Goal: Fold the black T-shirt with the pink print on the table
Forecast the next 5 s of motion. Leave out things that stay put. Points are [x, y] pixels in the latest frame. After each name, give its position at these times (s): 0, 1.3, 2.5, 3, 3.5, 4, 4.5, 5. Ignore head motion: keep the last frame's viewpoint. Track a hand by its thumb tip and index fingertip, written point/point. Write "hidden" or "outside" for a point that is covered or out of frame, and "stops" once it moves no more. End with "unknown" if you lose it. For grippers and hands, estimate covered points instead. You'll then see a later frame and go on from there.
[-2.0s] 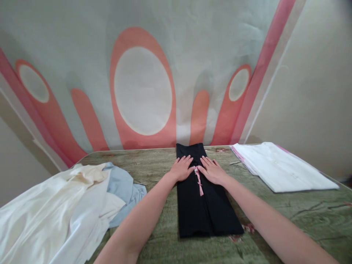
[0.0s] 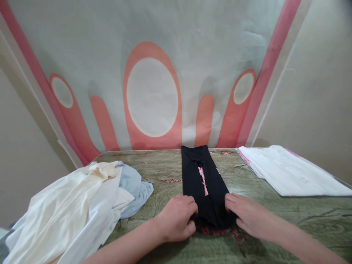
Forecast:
black T-shirt with pink print: [205, 186] [205, 177] [205, 174] [205, 175] [205, 162] stops
left hand: [192, 225]/[196, 218] [189, 152]/[190, 155] [234, 204]/[231, 182] [229, 206]/[235, 192] [200, 178]/[203, 167] [207, 180]/[212, 169] [202, 178]/[206, 172] [203, 183]/[205, 176]
right hand: [243, 218]/[231, 216] [216, 159]/[215, 156] [218, 162]/[214, 156] [220, 162]/[218, 156] [228, 158]/[228, 158] [228, 160]/[229, 158] [225, 161]/[227, 159] [226, 162]/[225, 161]

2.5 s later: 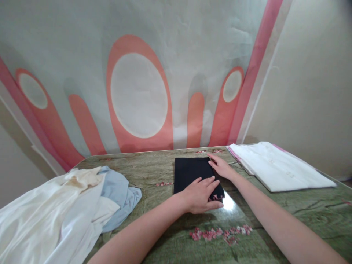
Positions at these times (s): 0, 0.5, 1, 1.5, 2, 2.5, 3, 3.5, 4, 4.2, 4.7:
black T-shirt with pink print: [196, 176] [197, 176] [197, 163] [197, 162] [196, 161] [196, 161] [196, 164] stops
left hand: [225, 208]/[223, 183] [221, 209]/[226, 193] [191, 180]/[194, 168] [199, 182]/[203, 170] [194, 180]/[198, 173] [195, 185]/[197, 178] [194, 179]/[196, 168] [189, 171]/[190, 163] [188, 174]/[188, 163] [188, 174]/[188, 163] [192, 175]/[188, 171]
right hand: [210, 162]/[206, 156] [212, 162]/[210, 156] [220, 158]/[219, 157] [220, 159]/[220, 158] [217, 161]/[218, 159] [218, 161]/[217, 160] [217, 162]/[218, 159] [217, 158]/[217, 158] [213, 159]/[211, 153] [205, 168]/[204, 160] [209, 166]/[209, 160]

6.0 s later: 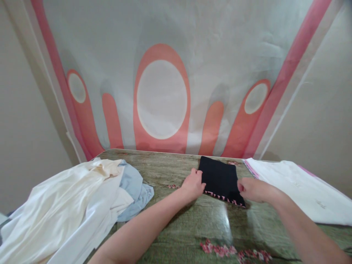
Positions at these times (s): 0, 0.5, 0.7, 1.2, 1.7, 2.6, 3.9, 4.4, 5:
black T-shirt with pink print: [219, 180] [218, 182] [213, 185] [216, 188] [216, 185] [215, 179] [213, 184] [211, 185] [201, 184]
left hand: [205, 184]/[203, 174] [226, 216]/[218, 210] [258, 259]/[249, 239] [192, 174]/[187, 172] [193, 186]/[193, 169] [193, 182]/[200, 181] [193, 186]/[184, 185] [184, 169]/[184, 163] [184, 167]/[180, 161]
right hand: [244, 193]/[242, 193] [227, 176]/[227, 167] [224, 178]/[222, 168] [232, 181]/[235, 182] [230, 171]/[229, 167] [207, 190]/[200, 182] [212, 184]/[207, 176] [228, 180]/[229, 181] [219, 170]/[221, 168]

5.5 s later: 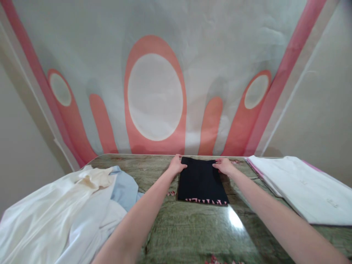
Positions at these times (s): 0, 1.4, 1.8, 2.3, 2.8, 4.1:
black T-shirt with pink print: [201, 181] [204, 173] [212, 179] [211, 222] [207, 217] [209, 203]
left hand: [187, 167]/[183, 157] [194, 149]/[196, 147] [194, 163]/[196, 162] outside [201, 198]/[197, 181] [204, 228]/[205, 205]
right hand: [211, 165]/[212, 163] [224, 154]/[222, 153] [244, 167]/[238, 164] outside [210, 191]/[208, 177] [208, 202]/[203, 194]

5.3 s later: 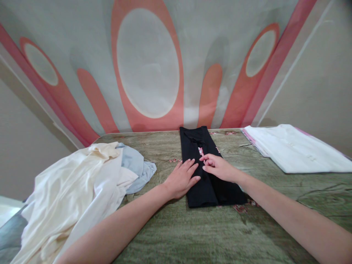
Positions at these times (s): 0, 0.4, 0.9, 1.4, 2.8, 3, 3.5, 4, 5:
black T-shirt with pink print: [204, 164] [205, 163] [205, 163] [205, 163] [206, 165] [208, 172] [210, 177] [207, 172] [209, 172]
right hand: [203, 168]/[200, 162] [205, 170]/[200, 164] [205, 184]/[198, 172] [211, 190]/[198, 177] [203, 171]/[197, 159] [204, 176]/[198, 165] [206, 170]/[201, 164] [202, 145]/[200, 144] [202, 148]/[200, 146]

